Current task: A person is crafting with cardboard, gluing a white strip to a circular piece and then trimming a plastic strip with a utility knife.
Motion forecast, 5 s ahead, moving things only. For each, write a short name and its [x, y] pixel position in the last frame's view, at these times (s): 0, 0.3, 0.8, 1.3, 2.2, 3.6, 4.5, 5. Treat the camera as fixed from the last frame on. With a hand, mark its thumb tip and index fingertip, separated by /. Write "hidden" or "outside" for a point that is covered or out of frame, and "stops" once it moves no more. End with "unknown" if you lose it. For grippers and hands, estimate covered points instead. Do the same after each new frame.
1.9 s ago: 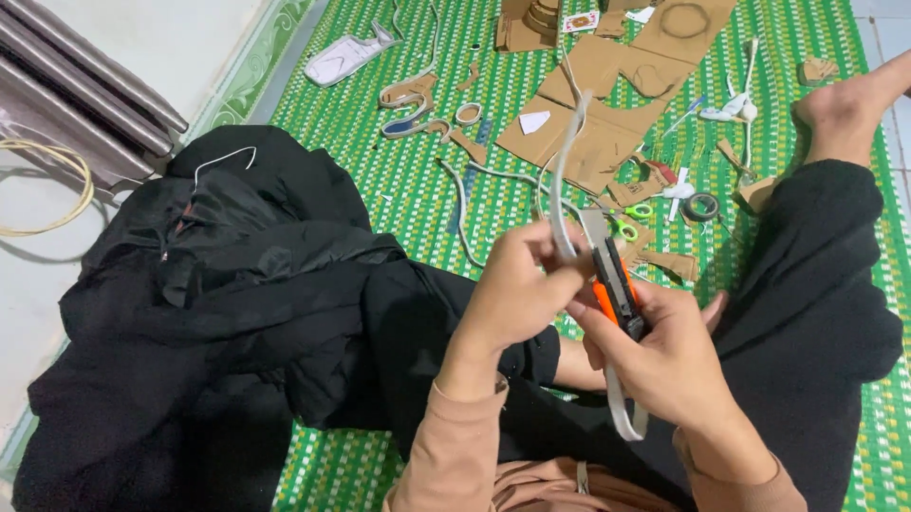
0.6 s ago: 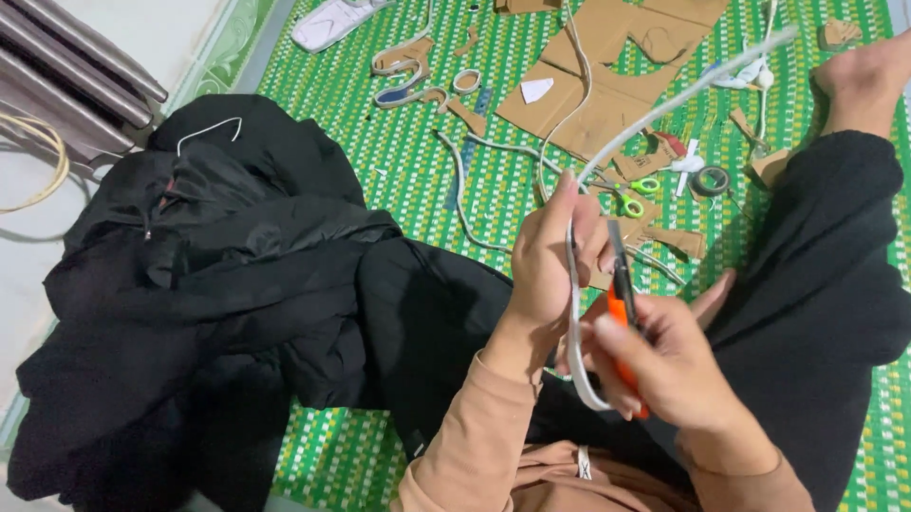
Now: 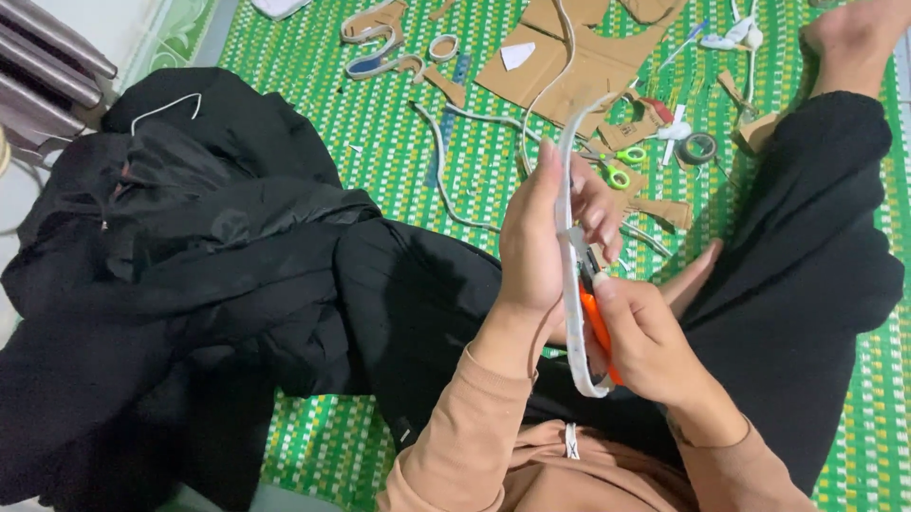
white plastic strip: [567, 256] [564, 256] [561, 248] [566, 246] [566, 242] [546, 248] [543, 247] [539, 250]
left hand: [541, 145]/[579, 192] [556, 152]/[575, 200] [561, 149]/[574, 198] [582, 154]/[572, 218] [580, 151]/[574, 218] [581, 176]/[563, 232] [571, 161]/[561, 219] [567, 173]/[552, 217]
right hand: [604, 279]/[596, 351] [592, 285]/[594, 372] [594, 289]/[587, 365] [593, 282]/[582, 359] [593, 280]/[569, 347] [594, 294]/[617, 352] [585, 296]/[587, 322] [579, 309]/[582, 331]

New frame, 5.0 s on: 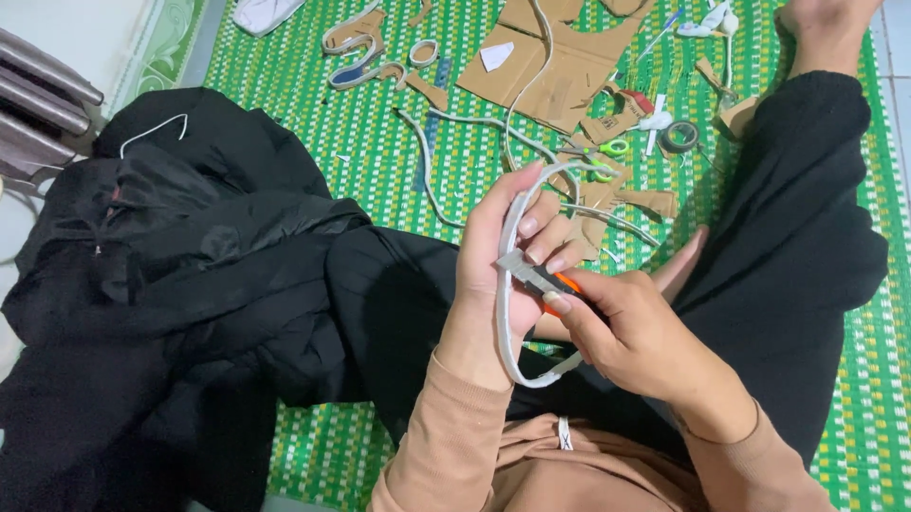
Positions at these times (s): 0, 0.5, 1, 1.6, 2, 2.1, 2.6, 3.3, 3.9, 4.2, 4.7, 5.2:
white plastic strip: [507, 249] [511, 251] [511, 254] [516, 268] [523, 263] [521, 262] [509, 260] [507, 275] stops
orange utility knife: [555, 290] [557, 278] [555, 288] [557, 302] [563, 299] [566, 286] [556, 284] [549, 302] [546, 310] [548, 313] [546, 328] [547, 327]
left hand: [528, 169]/[516, 215] [534, 164]/[529, 204] [538, 173]/[529, 210] [557, 176]/[526, 230] [565, 169]/[540, 224] [564, 162]/[538, 220] [546, 170]/[523, 227] [548, 175]/[522, 231] [549, 180]/[528, 236] [548, 179]/[530, 235] [548, 186]/[528, 236] [523, 177]/[511, 224]
right hand: [555, 303]/[560, 325] [558, 294]/[557, 308] [557, 304]/[560, 318] [560, 301]/[589, 346] [564, 303]/[580, 347] [564, 290]/[577, 343] [551, 288]/[588, 330] [543, 311]/[582, 339] [545, 321]/[584, 340] [545, 323]/[582, 341] [544, 341]/[567, 343] [547, 341]/[543, 330]

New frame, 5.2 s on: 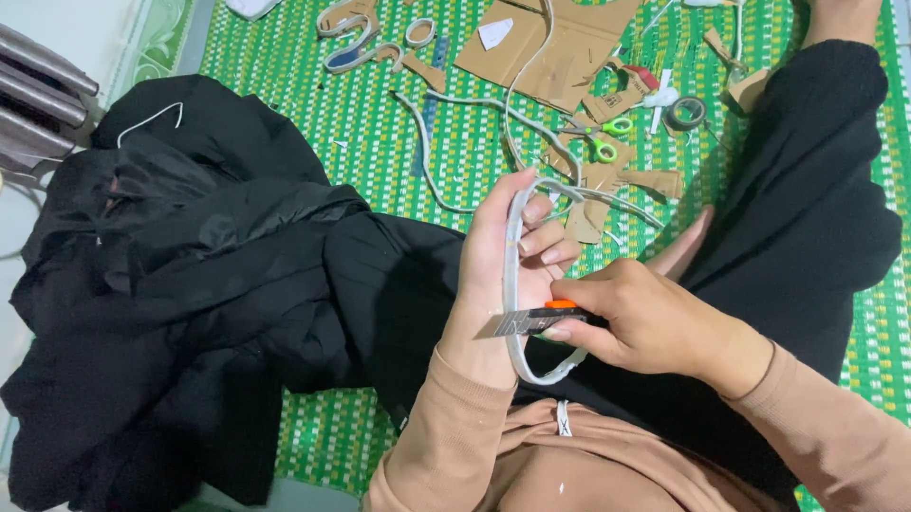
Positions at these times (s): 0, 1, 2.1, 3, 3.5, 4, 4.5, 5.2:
white plastic strip: [510, 263] [508, 267] [543, 236] [472, 225] [443, 276] [463, 272] [531, 273] [537, 278]
orange utility knife: [552, 314] [545, 296] [628, 257] [573, 287] [516, 346] [628, 264] [576, 295] [568, 314]
left hand: [526, 159]/[515, 209] [484, 172]/[511, 205] [532, 207]/[576, 232] [444, 188]/[486, 226] [440, 204]/[457, 236] [480, 180]/[490, 244] [536, 186]/[553, 245] [525, 165]/[546, 232]
right hand: [552, 329]/[549, 317] [517, 328]/[534, 341] [644, 223]/[599, 248] [528, 284]/[551, 306] [493, 366]/[512, 360] [615, 259]/[615, 297] [570, 291]/[564, 319] [567, 303]/[554, 344]

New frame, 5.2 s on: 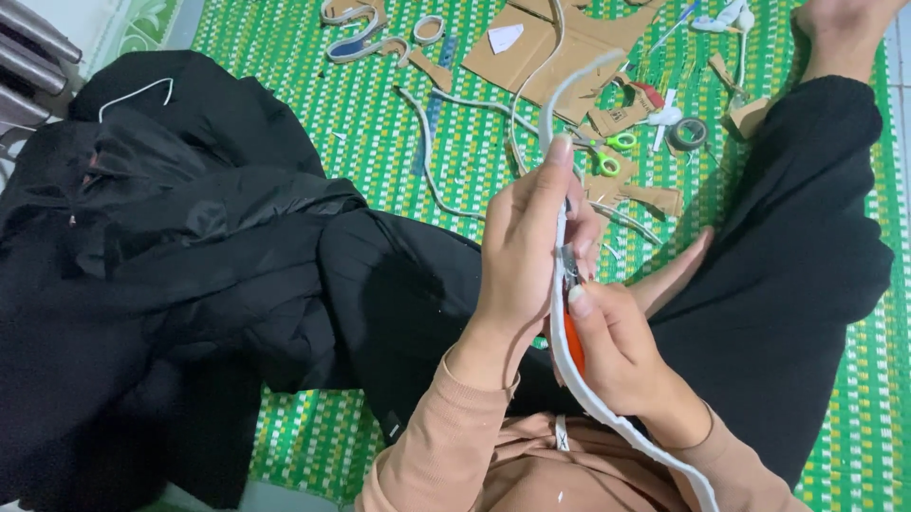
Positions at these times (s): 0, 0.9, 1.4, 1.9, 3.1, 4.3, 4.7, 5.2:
white plastic strip: [558, 270] [531, 279] [524, 275] [526, 276] [501, 300] [524, 288] [531, 283] [536, 282]
orange utility knife: [574, 310] [556, 294] [557, 294] [553, 289] [532, 321] [607, 335] [611, 302] [590, 285]
left hand: [557, 153]/[570, 224] [571, 180]/[561, 234] [556, 165]/[559, 221] [555, 166]/[561, 223] [568, 201]/[552, 248] [475, 187]/[531, 230] [486, 190]/[545, 238] [500, 192]/[566, 238]
right hand: [574, 298]/[557, 339] [551, 304]/[550, 339] [552, 294]/[549, 337] [552, 298]/[546, 320] [532, 339]/[533, 332] [536, 334]/[539, 285] [549, 297]/[552, 283] [546, 283]/[541, 275]

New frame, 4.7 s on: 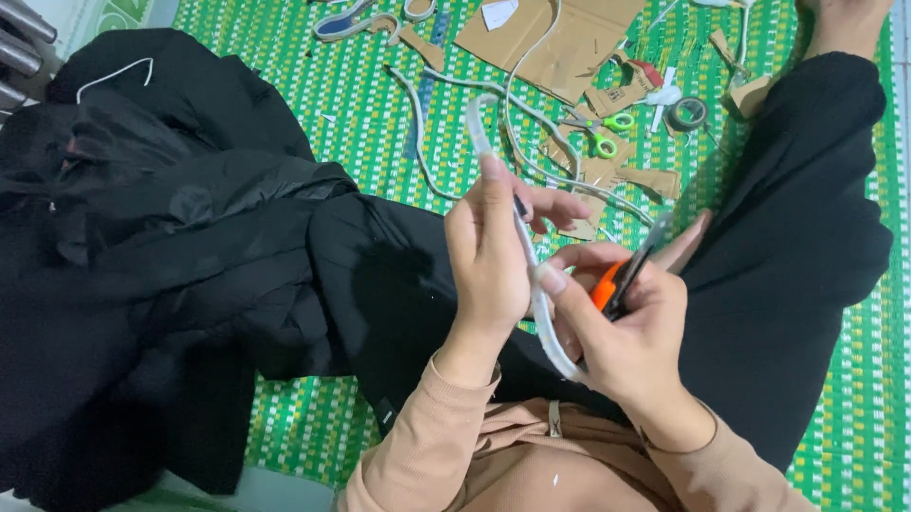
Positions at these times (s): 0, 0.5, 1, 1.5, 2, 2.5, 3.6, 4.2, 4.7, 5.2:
white plastic strip: [534, 267] [539, 265] [542, 256] [539, 257] [538, 259] [543, 262] [535, 280] [521, 268] [546, 270] [566, 272]
orange utility knife: [618, 287] [596, 269] [596, 266] [584, 263] [587, 265] [582, 263] [601, 289] [566, 302] [562, 304] [577, 294]
left hand: [488, 167]/[550, 219] [503, 169]/[572, 219] [516, 175]/[554, 211] [515, 180]/[553, 217] [505, 182]/[547, 215] [510, 179]/[555, 233] [533, 175]/[532, 255] [523, 162]/[539, 247] [564, 176]/[565, 244] [589, 189]/[582, 249]
right hand: [552, 281]/[556, 267] [549, 267]/[544, 257] [546, 264]/[550, 262] [545, 263]/[540, 263] [545, 264]/[541, 260] [545, 254]/[544, 265] [550, 273]/[556, 292] [569, 277]/[556, 320] [567, 287]/[552, 322] [582, 281]/[571, 296]

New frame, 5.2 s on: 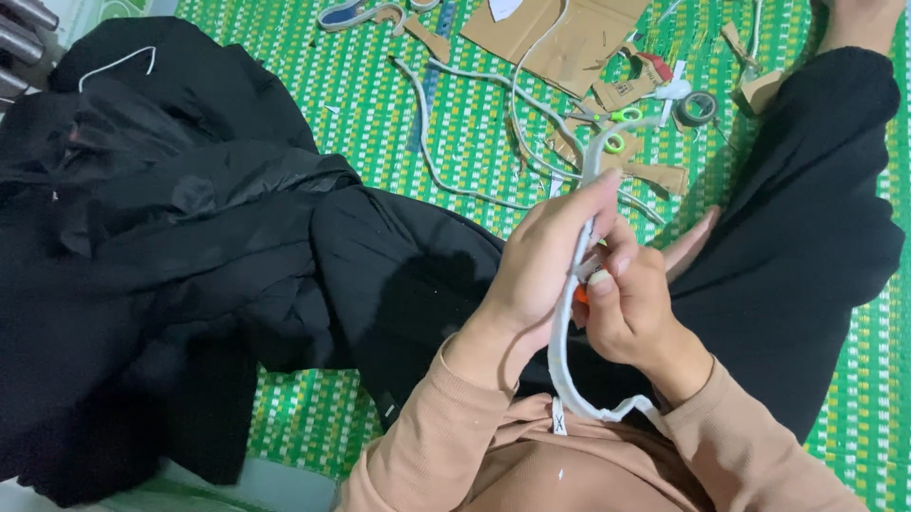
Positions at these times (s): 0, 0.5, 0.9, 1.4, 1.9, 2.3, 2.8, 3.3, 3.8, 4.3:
white plastic strip: [578, 263] [578, 264] [585, 266] [567, 274] [564, 277] [560, 272] [562, 274] [561, 274] [556, 281] [562, 288]
orange utility knife: [585, 287] [590, 288] [591, 283] [574, 281] [574, 292] [575, 301] [570, 295] [571, 282] [561, 295] hidden
left hand: [603, 181]/[594, 241] [604, 182]/[591, 243] [605, 184]/[603, 245] [604, 186]/[603, 242] [607, 186]/[589, 246] [598, 176]/[595, 236] [588, 174]/[586, 236] [594, 178]/[585, 241] [602, 197]/[587, 254] [603, 200]/[578, 256]
right hand: [591, 275]/[579, 290] [601, 276]/[587, 282] [587, 280]/[565, 275] [575, 283]/[573, 305] [553, 302]/[567, 326] [591, 285]/[561, 323] [584, 282]/[575, 330] [576, 280]/[571, 322] [547, 306]/[571, 315] [541, 327]/[562, 328]

